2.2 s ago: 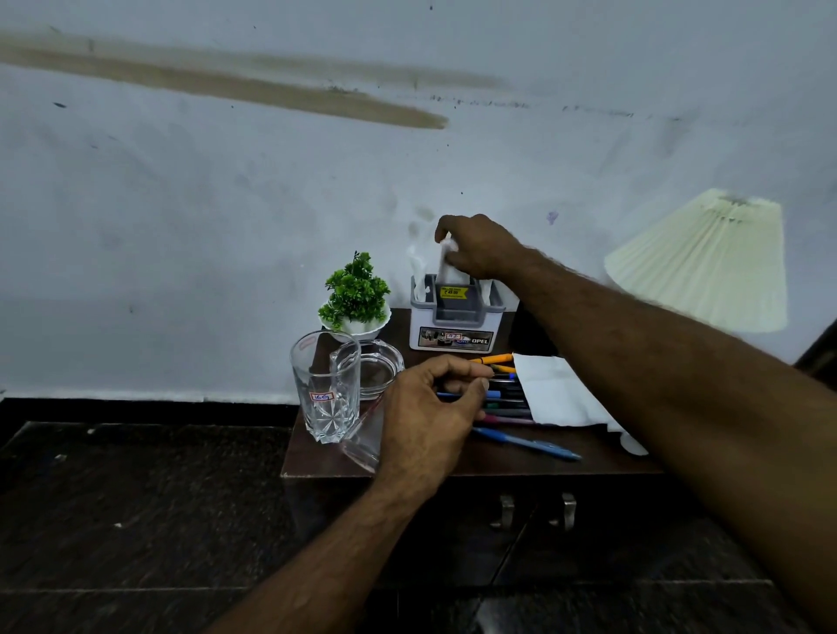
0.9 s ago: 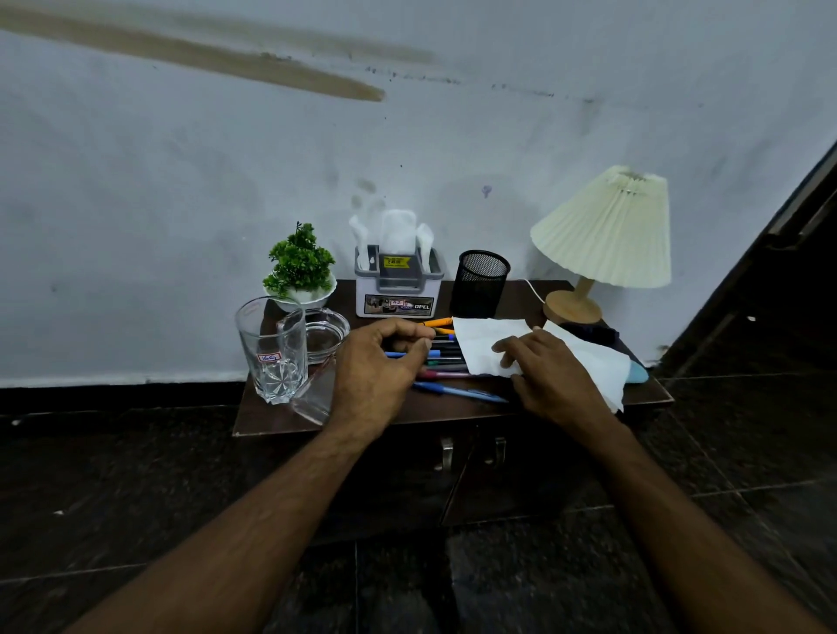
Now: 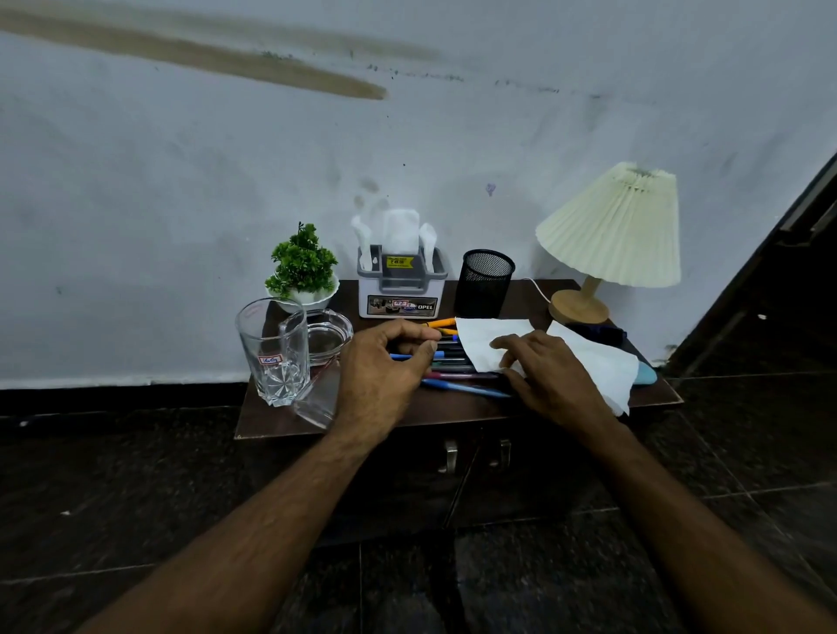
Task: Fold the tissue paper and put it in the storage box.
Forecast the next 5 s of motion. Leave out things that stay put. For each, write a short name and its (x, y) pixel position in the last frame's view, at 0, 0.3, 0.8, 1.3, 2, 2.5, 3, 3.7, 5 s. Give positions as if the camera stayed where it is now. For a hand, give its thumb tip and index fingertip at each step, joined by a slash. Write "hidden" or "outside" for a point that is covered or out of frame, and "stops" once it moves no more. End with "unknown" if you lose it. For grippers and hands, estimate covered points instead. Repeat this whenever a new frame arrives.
white tissue paper: (492, 342) (498, 337) (481, 337) (449, 336) (451, 351) (456, 349) (451, 363) (443, 370) (434, 350)
left hand: (434, 343)/(435, 334) (434, 346)/(438, 336) (436, 351)/(433, 334) (436, 333)/(431, 329) (401, 337)/(414, 323) (395, 330)/(414, 326) (429, 329)/(428, 334) (438, 340)/(430, 335) (399, 295)/(418, 320)
right hand: (501, 370)/(493, 344) (507, 353)/(504, 323) (500, 321)/(487, 310) (493, 315)/(480, 308) (491, 342)/(484, 330) (500, 342)/(490, 334) (486, 349)/(479, 343) (454, 337)/(449, 343) (476, 324)/(459, 335)

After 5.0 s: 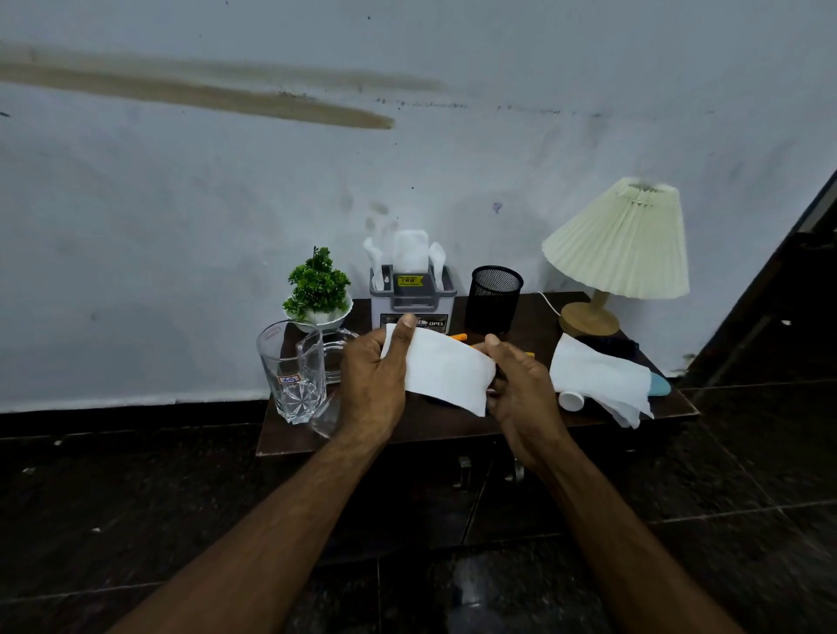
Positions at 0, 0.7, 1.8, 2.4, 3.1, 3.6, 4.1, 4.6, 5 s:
white tissue paper: (443, 367) (446, 358) (448, 344) (442, 253) (411, 267) (406, 272) (404, 278) (404, 277) (413, 274)
left hand: (409, 315)/(428, 338) (398, 311)/(424, 328) (419, 344)/(418, 332) (404, 345)/(407, 337) (408, 351)/(414, 345) (412, 352)/(418, 344) (415, 354)/(421, 346) stops
right hand: (484, 340)/(468, 352) (495, 342)/(484, 345) (476, 350)/(475, 332) (474, 249)/(469, 233) (435, 247)/(415, 249) (421, 252)/(409, 254) (421, 266)/(414, 266) (425, 272)/(413, 251) (433, 267)/(431, 229)

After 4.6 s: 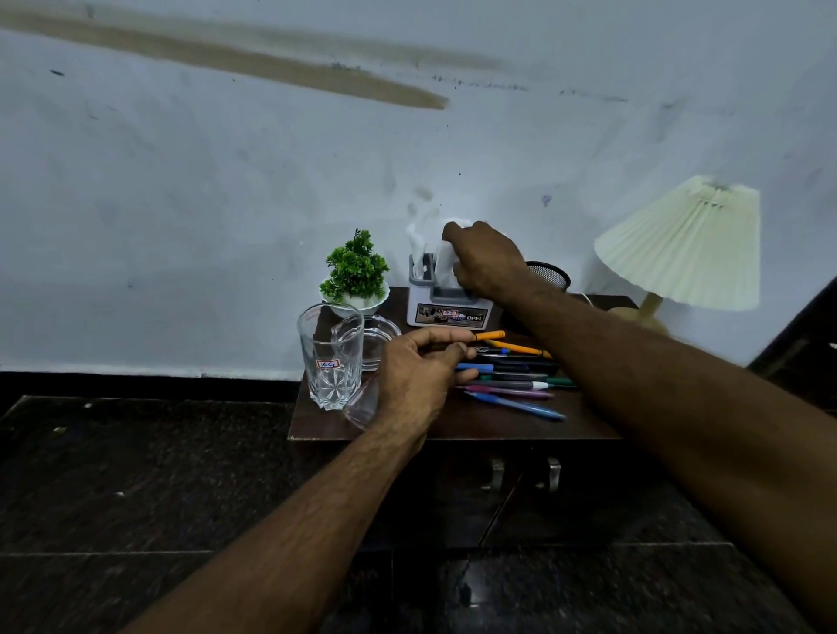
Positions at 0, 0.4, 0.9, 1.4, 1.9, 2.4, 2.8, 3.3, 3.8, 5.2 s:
white tissue paper: (700, 389) (700, 389) (700, 389) (688, 391) (706, 357) (578, 351) (558, 362) (563, 365) (561, 376) (540, 380)
left hand: (462, 348)/(469, 341) (464, 348)/(472, 340) (484, 361)/(494, 356) (497, 365)/(507, 360) (504, 369)/(513, 362) (510, 347)/(517, 346) (504, 352)/(494, 343) (482, 351)/(492, 334) (453, 337)/(482, 337) (495, 328)/(493, 323)
right hand: (468, 263)/(457, 241) (480, 258)/(481, 217) (648, 399)/(658, 349) (659, 432)/(653, 387) (660, 353)/(671, 322) (568, 344)/(572, 328) (552, 356)/(556, 341) (568, 370)/(563, 360) (573, 377)/(564, 370) (513, 345)/(505, 358)

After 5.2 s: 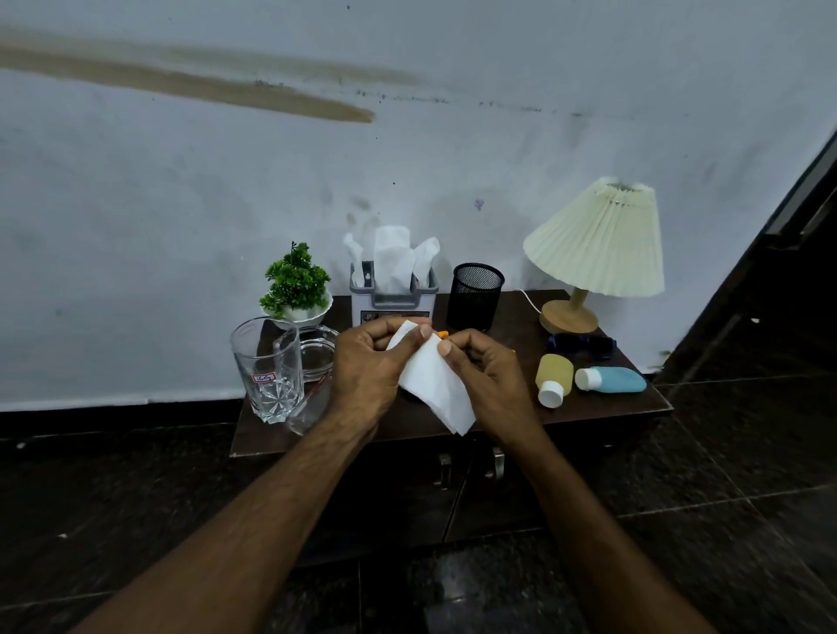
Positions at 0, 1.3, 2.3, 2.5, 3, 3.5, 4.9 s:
white tissue paper: (434, 375) (428, 369) (425, 349) (435, 336) (439, 323) (411, 258) (396, 274)
left hand: (425, 329)/(424, 325) (420, 319)/(418, 333) (387, 304)/(403, 314) (405, 318)/(404, 316) (397, 332)/(394, 320) (389, 333)/(388, 326) (390, 336)/(390, 328)
right hand: (443, 344)/(437, 358) (451, 361)/(450, 370) (435, 359)/(439, 340) (454, 347)/(458, 330) (472, 317)/(468, 307) (448, 246)/(435, 234) (427, 242)/(398, 249)

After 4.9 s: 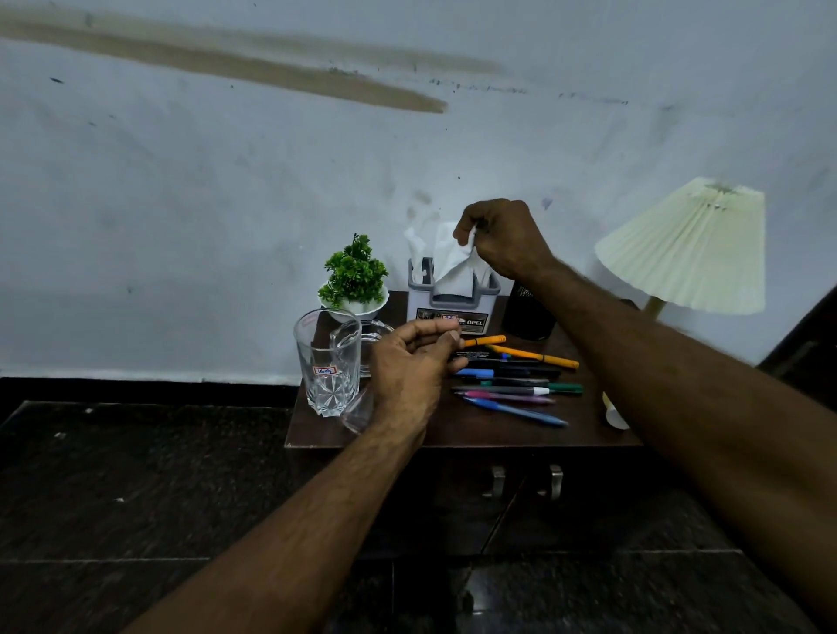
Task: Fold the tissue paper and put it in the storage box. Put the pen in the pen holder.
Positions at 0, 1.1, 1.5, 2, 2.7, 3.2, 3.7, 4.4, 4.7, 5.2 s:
light blue pen: (517, 412) (517, 412) (517, 412) (517, 412) (517, 412) (517, 412) (517, 412) (517, 412) (518, 411) (539, 411)
left hand: (454, 337)/(454, 328) (454, 335)/(456, 327) (456, 335)/(458, 329) (455, 335)/(455, 328) (459, 339)/(459, 330) (457, 338)/(458, 329) (458, 339)/(458, 330) (487, 432)/(495, 422) (500, 442)/(505, 434) (506, 444)/(512, 434)
right hand: (495, 240)/(463, 246) (468, 259)/(453, 250) (464, 254)/(462, 258) (463, 263)/(462, 266) (442, 292)/(444, 269) (440, 276)/(451, 263) (463, 266)/(453, 246) (577, 381)/(577, 375) (558, 419)/(562, 408) (580, 415)/(582, 407)

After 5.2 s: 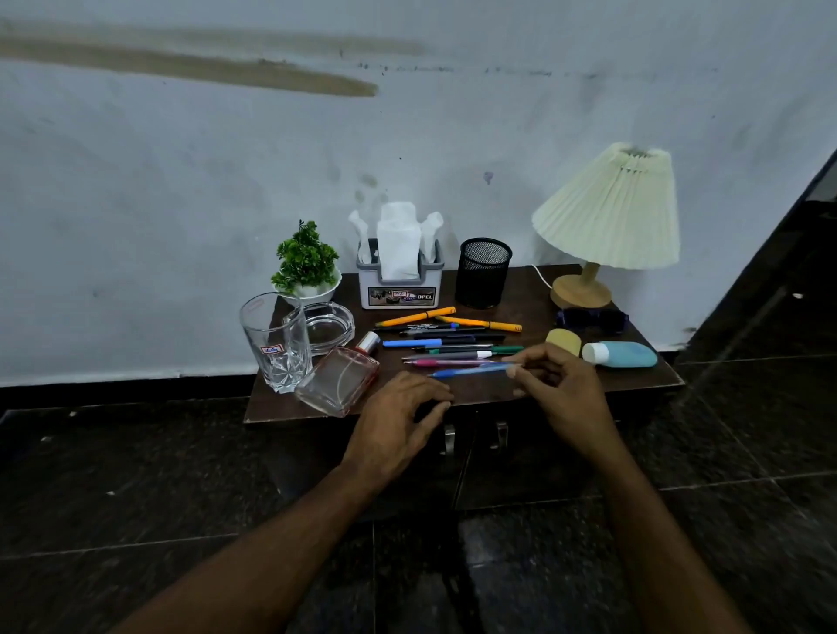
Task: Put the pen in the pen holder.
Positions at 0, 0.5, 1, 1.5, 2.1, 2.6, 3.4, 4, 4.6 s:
light blue pen: (472, 370) (510, 215) (480, 240) (480, 247) (472, 251) stops
orange pen: (481, 323) (481, 323) (481, 323) (481, 323) (481, 323) (480, 318) (505, 230) (484, 245) (466, 249)
left hand: (446, 403)/(452, 394) (451, 400)/(460, 390) (451, 400)/(461, 388) (451, 402)/(460, 390) (461, 400)/(474, 385) stops
right hand: (510, 371)/(511, 364) (532, 204)/(538, 202) (482, 226)/(485, 222) (488, 229)/(493, 224) (509, 318)/(502, 311) (509, 321)/(503, 311) (515, 223)/(539, 195) (486, 229)/(490, 217) (451, 299)/(449, 300)

